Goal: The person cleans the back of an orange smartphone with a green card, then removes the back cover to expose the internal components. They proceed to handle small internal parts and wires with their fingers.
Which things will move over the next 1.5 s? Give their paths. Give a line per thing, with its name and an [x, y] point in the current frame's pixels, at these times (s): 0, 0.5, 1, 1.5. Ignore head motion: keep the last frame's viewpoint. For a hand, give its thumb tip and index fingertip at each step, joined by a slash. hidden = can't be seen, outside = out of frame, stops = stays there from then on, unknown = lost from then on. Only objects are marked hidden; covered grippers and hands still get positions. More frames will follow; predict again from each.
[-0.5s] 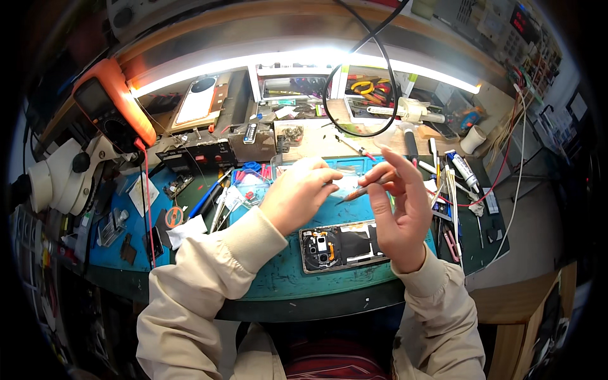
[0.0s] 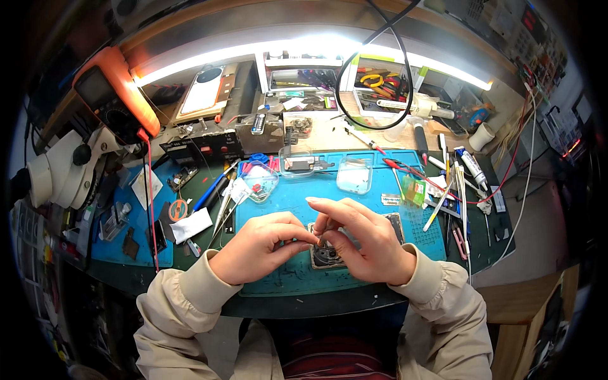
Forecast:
left hand: [307, 250]/[316, 242] [317, 258]/[330, 220] [320, 256]/[325, 197] [329, 257]/[334, 195]
right hand: [329, 232]/[311, 201] [325, 248]/[297, 227] [323, 241]/[299, 212] [322, 248]/[299, 211]

